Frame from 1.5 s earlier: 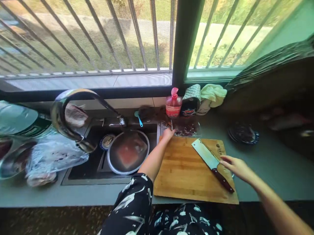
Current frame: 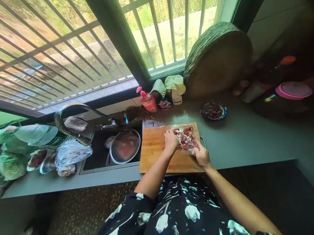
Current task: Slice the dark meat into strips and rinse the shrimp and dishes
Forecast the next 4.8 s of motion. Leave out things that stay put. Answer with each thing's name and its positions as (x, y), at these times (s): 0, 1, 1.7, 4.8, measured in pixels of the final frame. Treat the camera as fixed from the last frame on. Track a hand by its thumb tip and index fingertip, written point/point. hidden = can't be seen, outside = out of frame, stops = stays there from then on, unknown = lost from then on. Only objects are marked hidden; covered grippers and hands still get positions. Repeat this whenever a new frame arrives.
pile of dark red meat strips: (185, 138) (188, 146) (188, 146) (145, 148)
left hand: (174, 137)/(173, 131) (183, 139)/(185, 139) (183, 149)/(183, 151) (140, 144)/(144, 141)

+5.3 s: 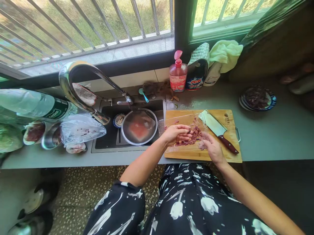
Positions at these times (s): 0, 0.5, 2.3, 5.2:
clear plastic tray: (183, 132) hidden (182, 133) (177, 127)
pile of dark red meat strips: (190, 135) (191, 135) (186, 138) (179, 132)
left hand: (189, 131)/(190, 129) (190, 135)/(192, 132) (186, 132)/(184, 134) unknown

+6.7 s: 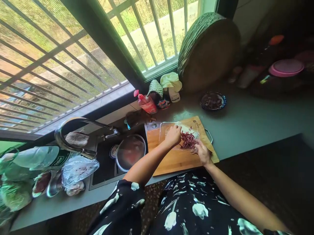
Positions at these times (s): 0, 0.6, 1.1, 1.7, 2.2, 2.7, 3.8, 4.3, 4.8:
clear plastic tray: (179, 136) (182, 134) (181, 132) (179, 139) (178, 143) (176, 144) (200, 136) (225, 131) (231, 131)
pile of dark red meat strips: (188, 140) (192, 141) (198, 143) (198, 150) (195, 151) (193, 149) (205, 132) (217, 96) (221, 98)
small clump of dark red meat scraps: hidden hidden hidden hidden hidden hidden hidden (224, 129) (230, 130)
left hand: (179, 134)/(181, 130) (192, 133)/(193, 129) (197, 137)/(198, 135) (197, 152)/(201, 154) (200, 155)/(200, 155) (195, 157)/(196, 154) (211, 129)/(208, 129) (221, 93)/(220, 92) (221, 93)/(221, 92)
right hand: (196, 144)/(193, 140) (199, 144)/(196, 139) (201, 144)/(196, 139) (201, 145)/(195, 140) (200, 146)/(195, 142) (199, 145)/(193, 143) (219, 141)/(213, 137) (248, 140)/(240, 135) (254, 140)/(247, 135)

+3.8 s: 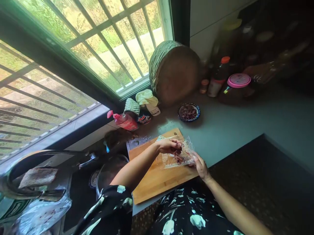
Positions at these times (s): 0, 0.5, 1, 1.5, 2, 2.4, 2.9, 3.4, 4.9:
clear plastic tray: (177, 152) (200, 143) (205, 142) (200, 143) (193, 144) (194, 147) (190, 149) (188, 151) (185, 162)
pile of dark red meat strips: (178, 150) (188, 110) stops
small clump of dark red meat scraps: hidden (199, 141) (204, 140) (199, 143) (202, 148) (201, 155) (202, 157) (202, 157) (202, 163)
left hand: (181, 148)/(180, 146) (192, 106)/(191, 105) (192, 106)/(193, 105) (190, 140)/(191, 134) (199, 148)/(202, 147) (187, 153)/(187, 150) (197, 157)/(201, 157) (200, 158)/(203, 158) (205, 168)/(205, 168)
right hand: (194, 156)/(190, 150) (219, 150)/(214, 145) (224, 149)/(219, 144) (220, 151)/(215, 145) (214, 154)/(210, 147) (215, 156)/(210, 147) (210, 157)/(204, 150) (208, 157)/(202, 149) (206, 160)/(199, 154)

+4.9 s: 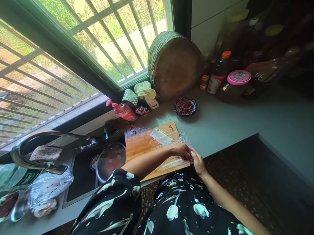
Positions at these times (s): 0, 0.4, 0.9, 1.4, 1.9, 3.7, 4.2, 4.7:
clear plastic tray: (173, 152) (173, 155) (178, 147) (190, 141) (193, 140) (179, 136) (131, 148) (108, 157)
small clump of dark red meat scraps: (188, 154) (186, 156) (179, 131) (185, 102) (189, 105) hidden hidden hidden
left hand: (190, 158)/(190, 159) (187, 162)/(187, 159) (180, 132)/(181, 130) (186, 103)/(187, 102) (189, 103)/(190, 103) (154, 126)/(155, 127) (96, 166)/(100, 164) (81, 172)/(85, 174)
right hand: (192, 152)/(188, 146) (191, 152)/(187, 147) (196, 149)/(192, 143) (208, 148)/(204, 143) (210, 146)/(206, 142) (197, 141)/(194, 137) (143, 147)/(143, 145) (111, 166)/(117, 158)

